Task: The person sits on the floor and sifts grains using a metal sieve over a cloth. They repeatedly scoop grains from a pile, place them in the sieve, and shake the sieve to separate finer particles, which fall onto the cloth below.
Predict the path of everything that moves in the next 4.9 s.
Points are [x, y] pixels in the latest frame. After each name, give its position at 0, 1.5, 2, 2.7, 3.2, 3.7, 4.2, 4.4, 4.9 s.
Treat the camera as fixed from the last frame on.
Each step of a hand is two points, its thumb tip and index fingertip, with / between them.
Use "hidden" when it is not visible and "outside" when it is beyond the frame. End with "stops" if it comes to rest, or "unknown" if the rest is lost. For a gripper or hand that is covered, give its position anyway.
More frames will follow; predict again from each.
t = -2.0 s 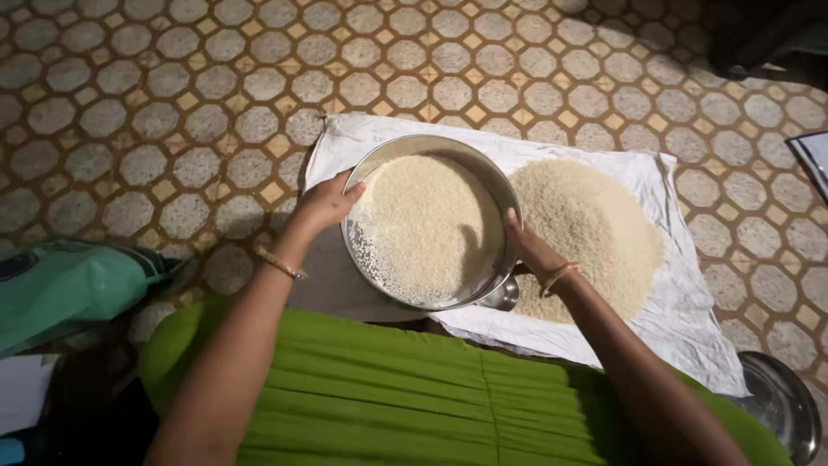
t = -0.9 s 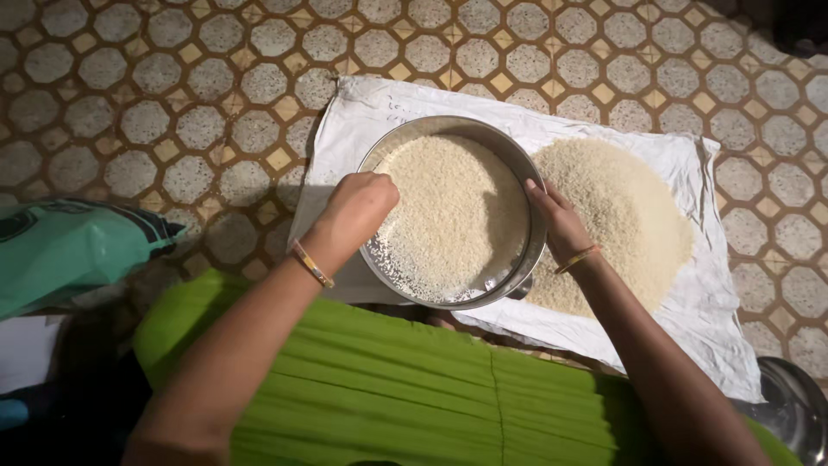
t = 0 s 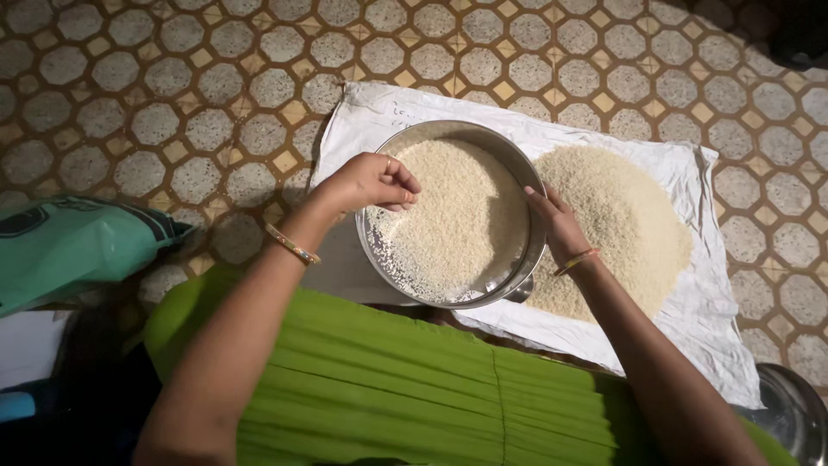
left hand: [412, 198]/[415, 191] [386, 200]/[386, 206] [456, 204]/[450, 149] [408, 191]/[419, 187] [416, 230]/[420, 198] [440, 199]/[438, 205] [441, 198]/[441, 205] [439, 199]/[435, 198] [443, 192]/[443, 190]

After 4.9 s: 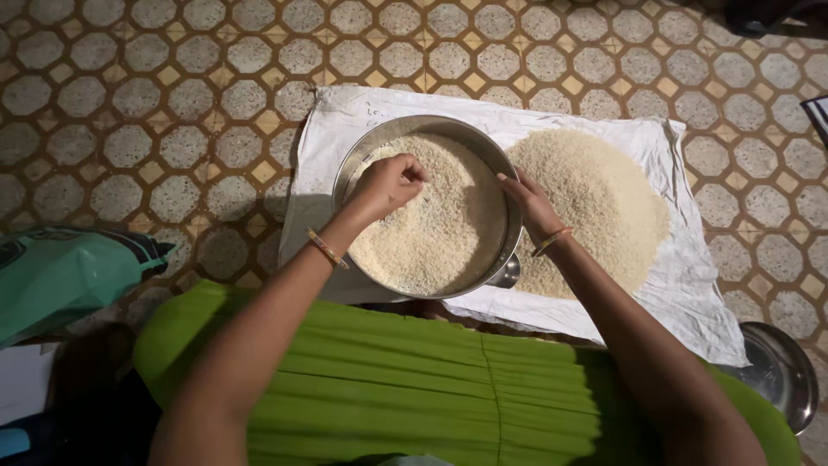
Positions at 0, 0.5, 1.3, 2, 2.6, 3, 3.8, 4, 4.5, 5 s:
left hand: [420, 185]/[420, 183] [410, 231]/[405, 230] [450, 254]/[441, 250] [419, 207]/[407, 206] [418, 214]/[402, 218] [476, 238]/[468, 243] [415, 206]/[397, 206] [447, 265]/[436, 267] [466, 237]/[455, 237] [412, 189]/[399, 185]

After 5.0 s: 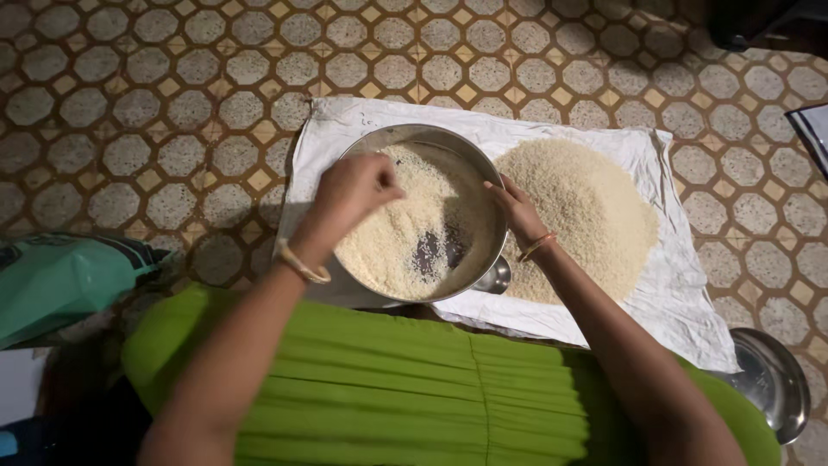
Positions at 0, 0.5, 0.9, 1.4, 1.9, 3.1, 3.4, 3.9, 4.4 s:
left hand: [401, 195]/[388, 191] [308, 159]/[307, 163] [387, 209]/[386, 222] [391, 209]/[392, 211] [386, 204]/[388, 206] [384, 222]/[374, 232] [377, 197]/[377, 205] [398, 189]/[404, 184] [400, 195]/[410, 189]

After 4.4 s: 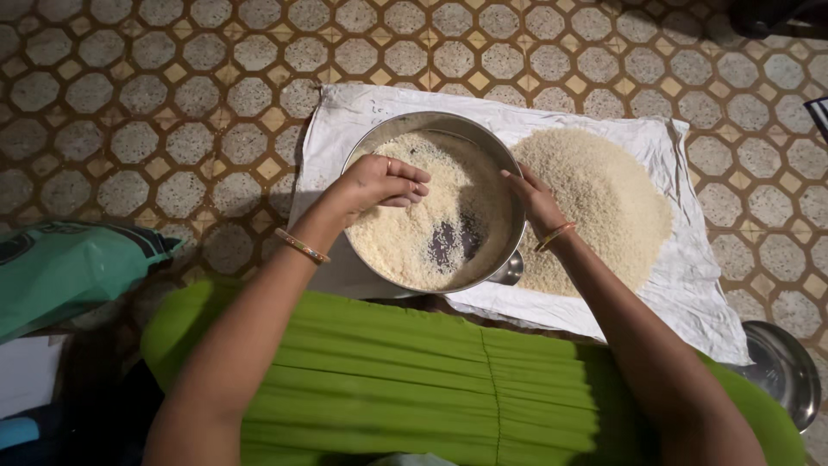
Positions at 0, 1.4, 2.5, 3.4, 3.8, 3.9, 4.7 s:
round metal sieve: [433, 202] [430, 201] [431, 201] [417, 199] [419, 197] [417, 195] [425, 197]
left hand: [413, 186]/[423, 179] [418, 198]/[427, 195] [400, 171]/[393, 170] [481, 218]/[473, 202] [417, 238]/[425, 238] [414, 210]/[425, 215] [421, 221]/[437, 203]

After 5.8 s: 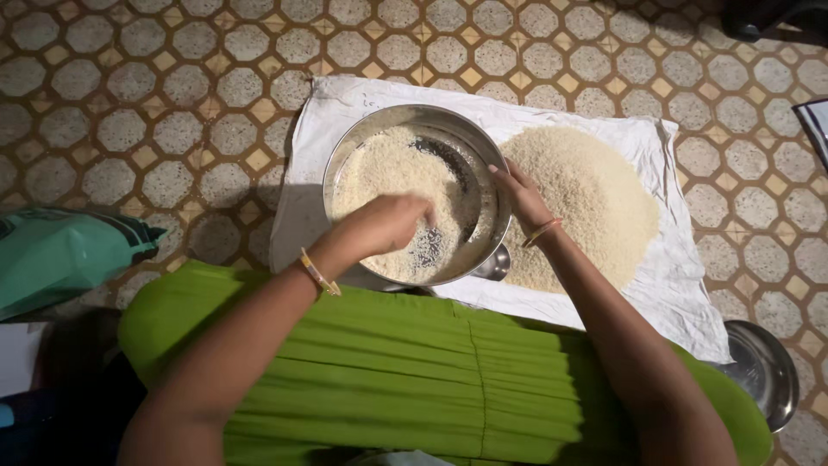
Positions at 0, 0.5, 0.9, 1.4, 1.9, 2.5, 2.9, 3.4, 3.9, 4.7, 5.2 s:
left hand: [397, 222]/[421, 228] [405, 207]/[405, 211] [437, 270]/[432, 260] [408, 222]/[400, 223] [424, 226]/[422, 230] [426, 198]/[432, 204] [398, 184]/[392, 188] [371, 193]/[367, 188] [406, 201]/[401, 200] [429, 216]/[406, 223] [444, 235]/[417, 171]

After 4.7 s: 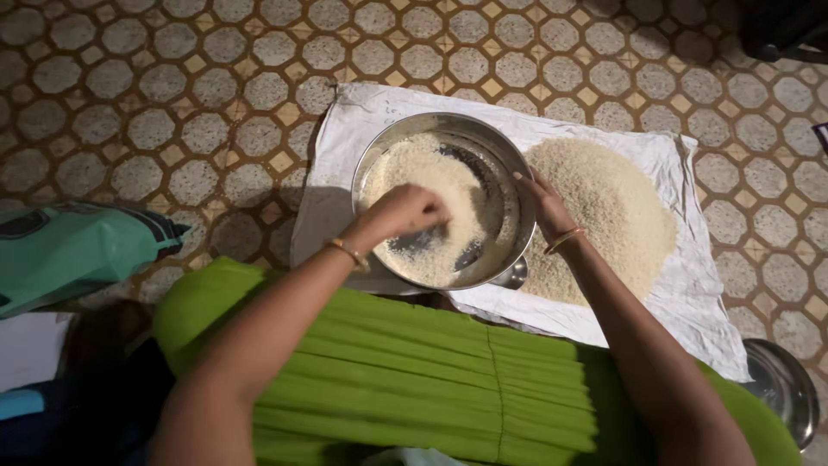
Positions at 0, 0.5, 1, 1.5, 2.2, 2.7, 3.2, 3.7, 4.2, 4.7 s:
round metal sieve: [444, 201] [444, 200] [441, 200] [465, 160] [707, 169] [689, 151] [673, 135] [666, 137] [589, 101] [409, 75]
left hand: [444, 221]/[422, 228] [461, 240]/[435, 177] [457, 211]/[430, 162] [382, 111]/[382, 95] [431, 149]/[415, 141] [434, 160]/[416, 146] [435, 161]/[416, 146] [438, 159]/[420, 142] [436, 149]/[414, 124] [356, 142]/[368, 147]
right hand: [520, 176]/[511, 165] [519, 174]/[510, 163] [516, 176]/[506, 169] [542, 169]/[536, 187] [767, 188]/[818, 175] [722, 160]/[758, 134] [716, 141]/[725, 106] [683, 142]/[702, 114] [703, 127]/[687, 129] [511, 224]/[508, 219]

